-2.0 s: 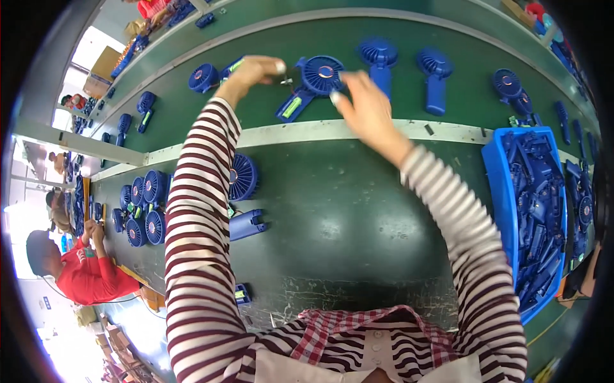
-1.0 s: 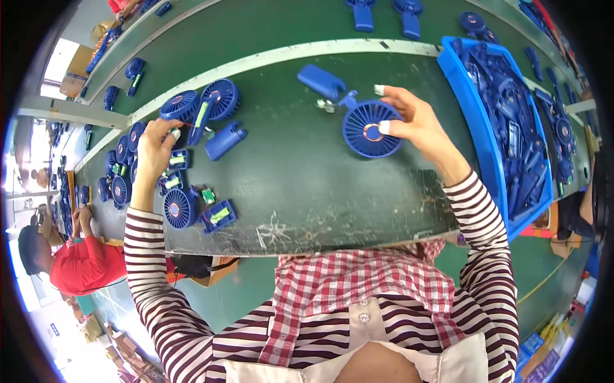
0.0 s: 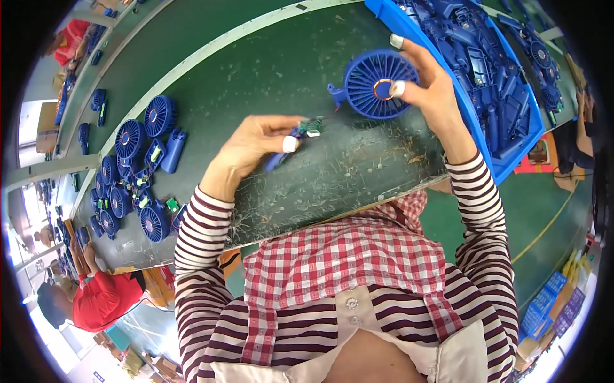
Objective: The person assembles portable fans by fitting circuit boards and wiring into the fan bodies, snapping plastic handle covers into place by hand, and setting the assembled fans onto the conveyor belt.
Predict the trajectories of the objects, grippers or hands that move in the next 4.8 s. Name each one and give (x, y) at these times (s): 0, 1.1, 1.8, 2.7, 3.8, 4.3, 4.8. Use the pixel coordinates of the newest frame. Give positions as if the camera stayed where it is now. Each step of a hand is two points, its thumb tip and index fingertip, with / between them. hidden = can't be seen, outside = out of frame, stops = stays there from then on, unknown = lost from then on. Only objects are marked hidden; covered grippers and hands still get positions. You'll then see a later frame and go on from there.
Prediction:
blue handheld fan with wired handle: (374, 87) (308, 115) (283, 104) (288, 106) (293, 112) (295, 110) (297, 114)
left hand: (294, 143)/(303, 123) (320, 144)/(322, 142) (286, 120)/(302, 122) (289, 122)/(305, 120) (290, 117)/(306, 120) (292, 119)/(311, 117) (300, 125)/(316, 130)
right hand: (388, 90)/(391, 43) (304, 66)/(303, 78) (319, 136)/(311, 121) (324, 148)/(317, 144) (326, 123)/(321, 120) (328, 124)/(320, 121) (334, 135)/(324, 135)

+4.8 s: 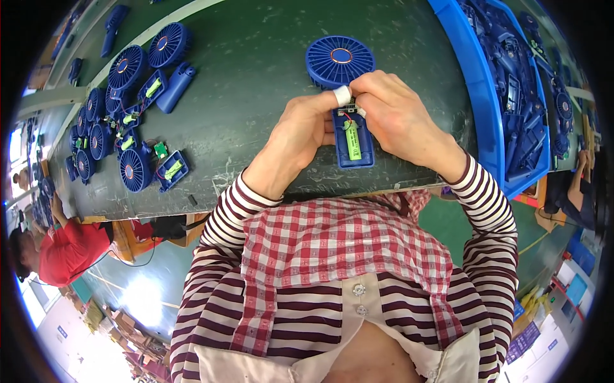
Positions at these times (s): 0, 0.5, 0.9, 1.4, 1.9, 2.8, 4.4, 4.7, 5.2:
blue handheld fan with wired handle: (342, 77) (343, 83) (345, 84) (328, 66) (322, 69) (333, 74) (343, 70) stops
left hand: (340, 90)/(353, 99) (350, 110)/(353, 113) (352, 107)/(358, 113) (347, 95)/(351, 90) (336, 102)/(337, 90) (339, 99)/(344, 99) (332, 76)/(354, 92) (345, 81)/(359, 98) (357, 90)/(362, 101)
right hand: (373, 110)/(365, 107) (370, 117)/(368, 115) (370, 114)/(369, 114) (365, 112)/(368, 84) (344, 110)/(348, 90) (522, 82)/(520, 65) (368, 145)/(379, 102) (365, 148)/(378, 104) (363, 151)/(377, 103)

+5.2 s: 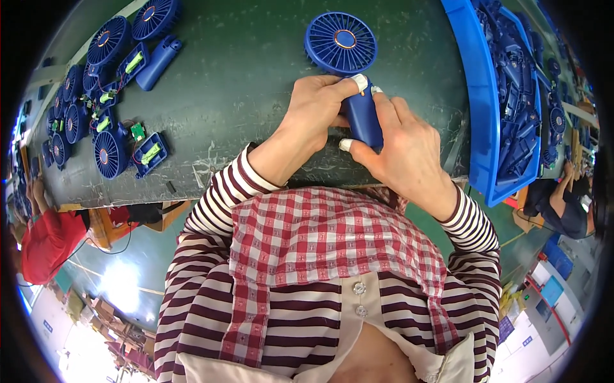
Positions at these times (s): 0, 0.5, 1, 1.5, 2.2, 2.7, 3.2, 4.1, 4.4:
blue handheld fan with wired handle: (345, 59) (343, 59) (343, 58) (344, 58) (345, 59) (344, 61) (321, 54) (313, 29) outside
blue plastic handle cover: (363, 115) (362, 115) (364, 114) (355, 111) (362, 111) (361, 116) (339, 115) (327, 81) (258, 1)
left hand: (359, 78)/(361, 90) (358, 77)/(359, 87) (354, 69)/(358, 84) (327, 50)/(357, 80) (330, 52)/(357, 81) (361, 79)/(361, 88) (358, 81)/(358, 75) (350, 56)/(355, 46) outside
right hand: (358, 143)/(379, 95) (362, 155)/(384, 99) (363, 135)/(386, 93) (357, 142)/(373, 92) (365, 132)/(381, 88) (363, 135)/(379, 93) (352, 122)/(352, 110) (350, 78)/(337, 73) (348, 48)/(349, 42)

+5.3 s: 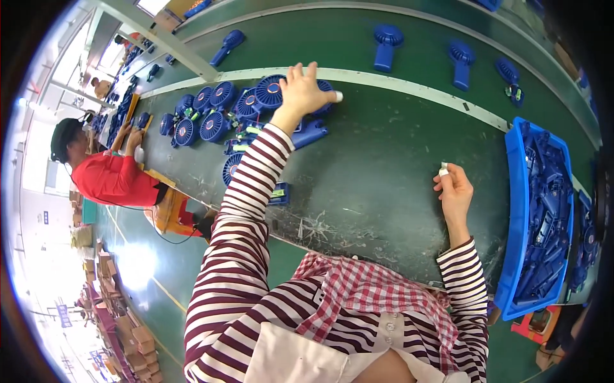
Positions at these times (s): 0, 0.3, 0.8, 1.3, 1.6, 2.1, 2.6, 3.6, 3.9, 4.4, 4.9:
blue handheld fan with wired handle: (273, 93) (279, 94) (392, 145) (455, 170) (455, 167) (455, 175) (437, 188) (429, 169) (433, 181) (436, 190) (431, 179)
left hand: (336, 95)/(311, 62) (301, 93)/(271, 70) (404, 160)/(392, 113) (392, 199)/(401, 159) (390, 211)/(392, 192) (419, 208)/(427, 224) (415, 211)/(418, 203) (419, 176)/(419, 192) (419, 189)/(422, 203) (420, 204)/(424, 216) (420, 187)/(427, 195)
right hand: (445, 173)/(443, 164) (445, 173)/(443, 164) (411, 167)/(406, 152) (459, 182)/(455, 172) (471, 178)/(447, 165) (478, 182)/(448, 167) (464, 183)/(442, 186) (448, 203)/(454, 192) (429, 210)/(435, 202) (426, 214)/(428, 208) (428, 221)/(430, 218)

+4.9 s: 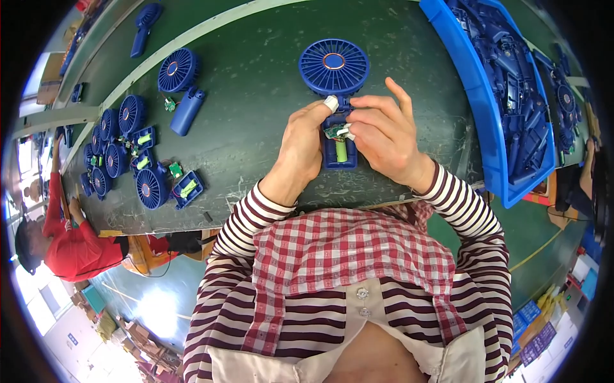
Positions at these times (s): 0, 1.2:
right hand: (360, 132)/(358, 128) (371, 110)/(366, 106)

